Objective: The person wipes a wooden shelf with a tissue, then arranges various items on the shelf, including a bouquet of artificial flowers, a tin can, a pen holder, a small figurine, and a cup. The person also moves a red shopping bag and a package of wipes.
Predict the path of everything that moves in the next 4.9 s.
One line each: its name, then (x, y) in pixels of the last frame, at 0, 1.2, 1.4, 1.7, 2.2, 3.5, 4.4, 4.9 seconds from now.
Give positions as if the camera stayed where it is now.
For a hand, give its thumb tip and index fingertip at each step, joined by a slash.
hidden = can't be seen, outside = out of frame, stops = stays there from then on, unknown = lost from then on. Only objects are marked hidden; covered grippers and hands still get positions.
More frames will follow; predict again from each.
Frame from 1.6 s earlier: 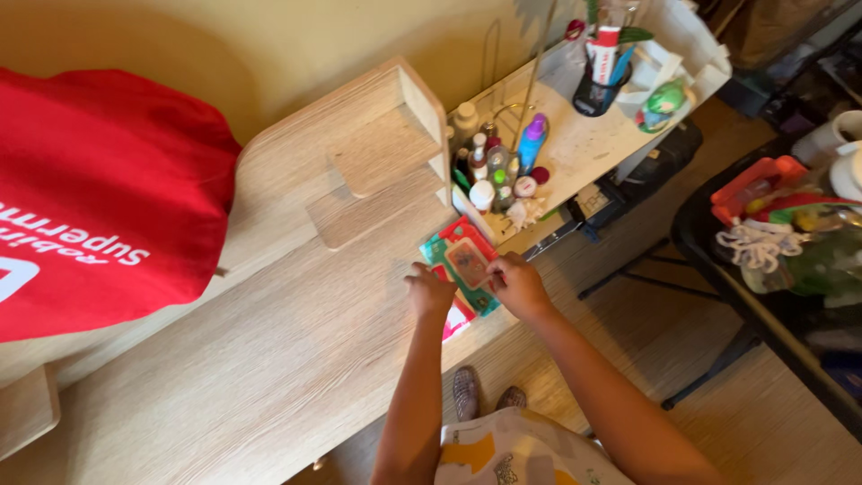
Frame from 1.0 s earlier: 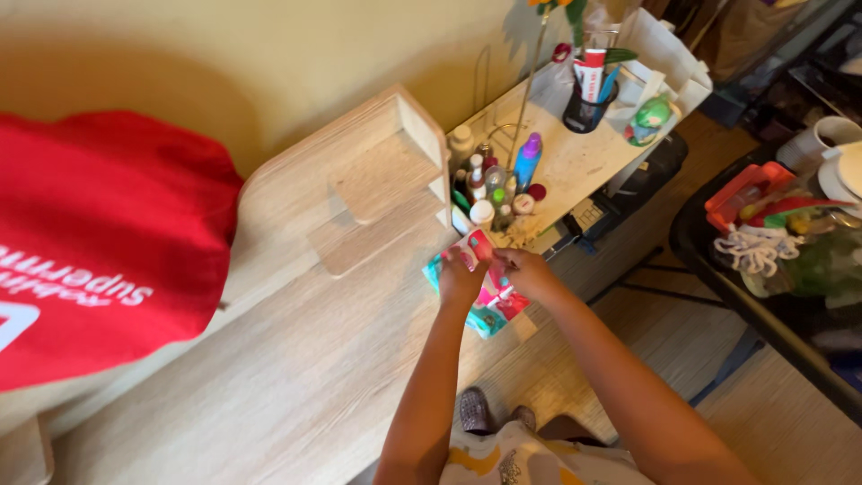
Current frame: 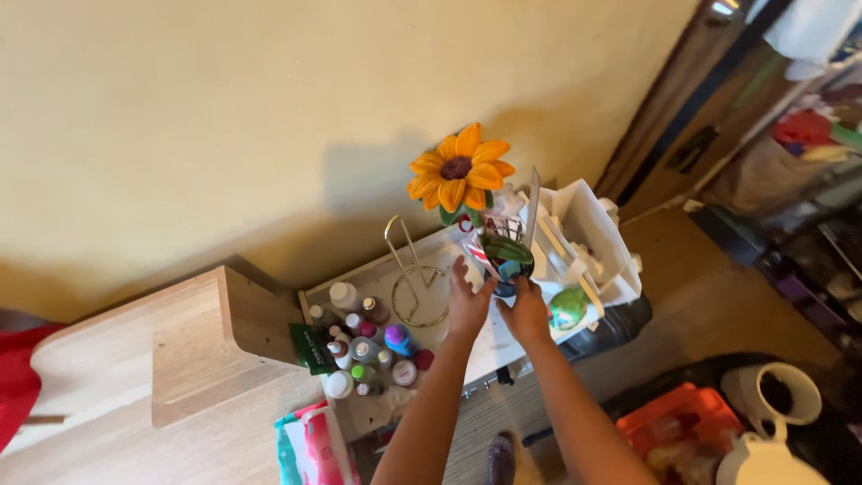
black pen holder with orange flower and stationery: (506, 276) (383, 345) (271, 401) outside outside outside outside outside
left hand: (492, 280)/(459, 258) (344, 310)/(328, 262) (245, 393)/(199, 328) outside outside outside outside outside
right hand: (496, 302)/(514, 279) (414, 342)/(439, 335) (306, 389)/(330, 369) (90, 479)/(106, 439) outside outside outside outside

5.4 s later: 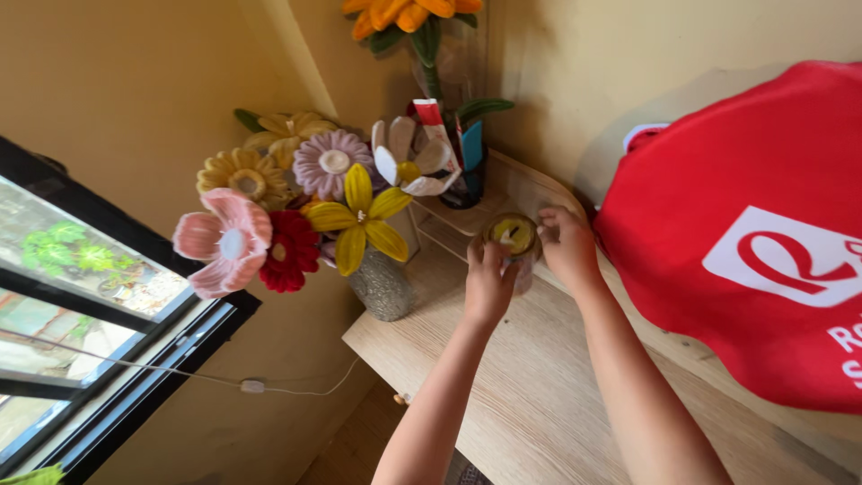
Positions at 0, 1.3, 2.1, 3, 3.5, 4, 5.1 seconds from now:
colorful tin can with gold lid: (512, 248) (531, 254) stops
left hand: (514, 261)/(503, 247) (417, 385)/(410, 364) (604, 458)/(586, 412) outside outside outside outside
right hand: (541, 230)/(542, 213) (460, 340)/(465, 319) (620, 438)/(595, 415) outside outside outside outside

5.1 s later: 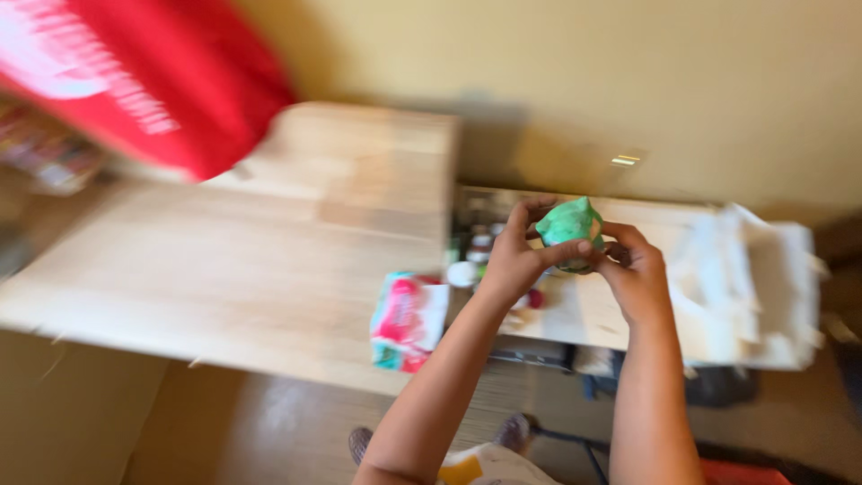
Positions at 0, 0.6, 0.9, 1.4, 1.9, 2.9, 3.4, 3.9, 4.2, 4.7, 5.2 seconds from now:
colorful tin can with gold lid: (47, 151) (47, 151) (47, 151) (47, 151) (47, 151) (61, 141) (48, 106) stops
small green figurine: (571, 232) (155, 267) (46, 237) outside outside outside stops
left hand: (581, 248)/(547, 202) (131, 270)/(123, 255) (52, 237)/(10, 236) (26, 179)/outside (27, 159)/outside (73, 149)/(71, 147) (91, 163)/(74, 147) (148, 182)/(135, 157) (253, 238)/(258, 214) (421, 346)/(430, 330) (564, 412)/(581, 391)
right hand: (583, 252)/(589, 230) (169, 287)/(180, 250) (95, 251)/(91, 230) (51, 138)/(59, 127) (35, 133)/(30, 127) (68, 143)/(70, 131) (75, 147)/(62, 127) (158, 172)/(146, 162) (263, 232)/(261, 231) (426, 355)/(436, 361) (574, 448)/(583, 455)

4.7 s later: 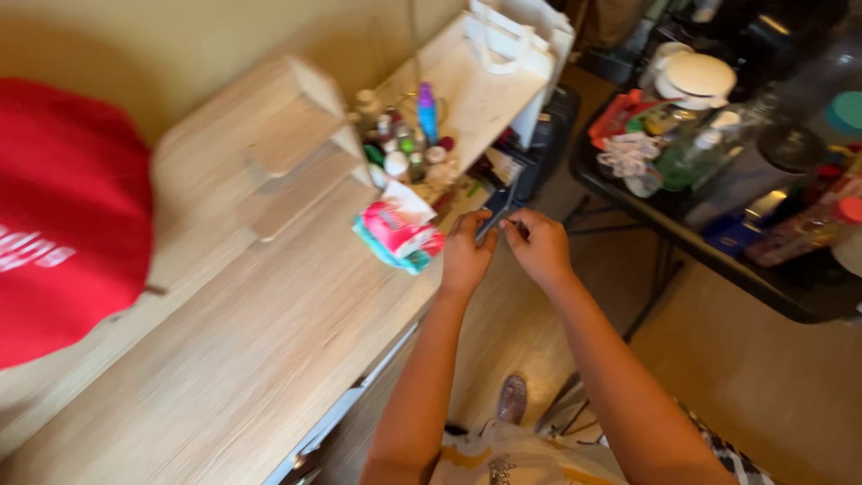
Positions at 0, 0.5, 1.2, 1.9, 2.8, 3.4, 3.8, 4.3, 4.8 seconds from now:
small Santa-topped jar: (628, 156) (628, 156) (634, 152) (440, 152) (80, 464) outside outside outside outside
left hand: (491, 228)/(484, 213) (585, 175)/(578, 157) (619, 150)/(608, 137) (366, 173)/(362, 169) outside (39, 475)/outside (19, 474)/outside outside (12, 474)/outside
right hand: (503, 222)/(510, 221) (611, 179)/(617, 179) (639, 177)/(660, 156) (441, 183)/(439, 146) (115, 456)/(126, 425) (76, 479)/(56, 453) (74, 479)/(55, 462) (81, 481)/(61, 470) (88, 475)/(61, 465)

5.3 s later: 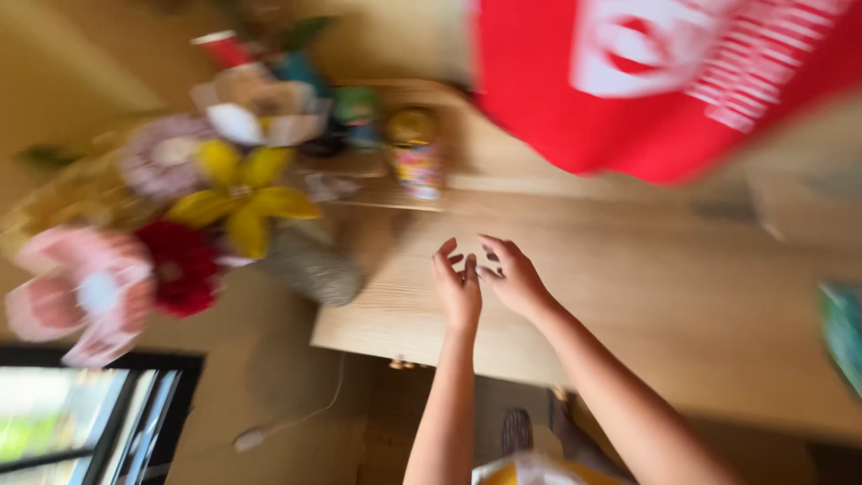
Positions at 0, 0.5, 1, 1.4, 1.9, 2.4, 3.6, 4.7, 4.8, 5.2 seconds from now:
dark tumbler cup with black lid: hidden hidden outside outside outside outside (775, 356) (487, 151) (484, 148) (489, 135)
left hand: (470, 258)/(452, 244) (750, 312)/(747, 294) outside outside outside outside outside/(788, 319) (510, 163)/(463, 133) (504, 162)/(460, 130) (508, 162)/(465, 118)
right hand: (481, 271)/(481, 238) (769, 353)/(796, 325) outside outside outside outside (845, 365)/(843, 325) (506, 165)/(507, 138) (503, 164)/(506, 134) (506, 166)/(517, 127)

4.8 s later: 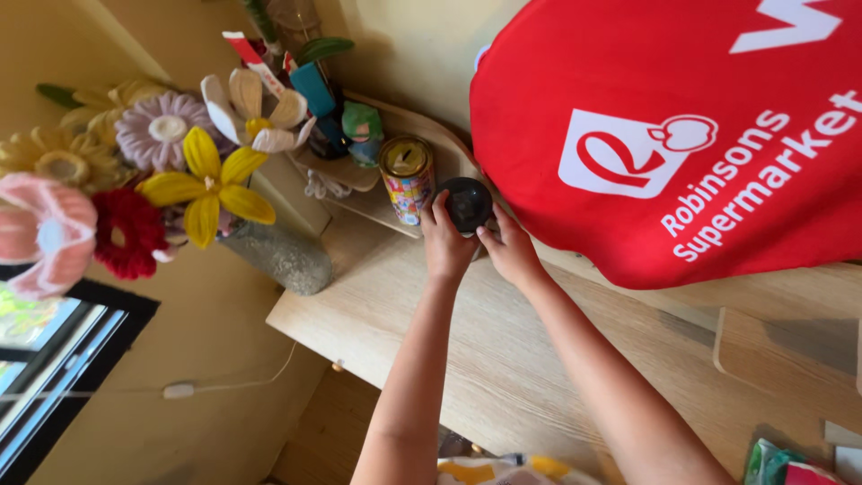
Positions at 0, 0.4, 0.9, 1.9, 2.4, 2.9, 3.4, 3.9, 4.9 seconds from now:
left hand: (478, 229)/(442, 189) (483, 230)/(451, 178) (512, 254)/(513, 210) outside outside outside outside outside outside
right hand: (478, 229)/(493, 200) (480, 233)/(504, 198) (527, 246)/(551, 220) outside outside outside outside outside outside

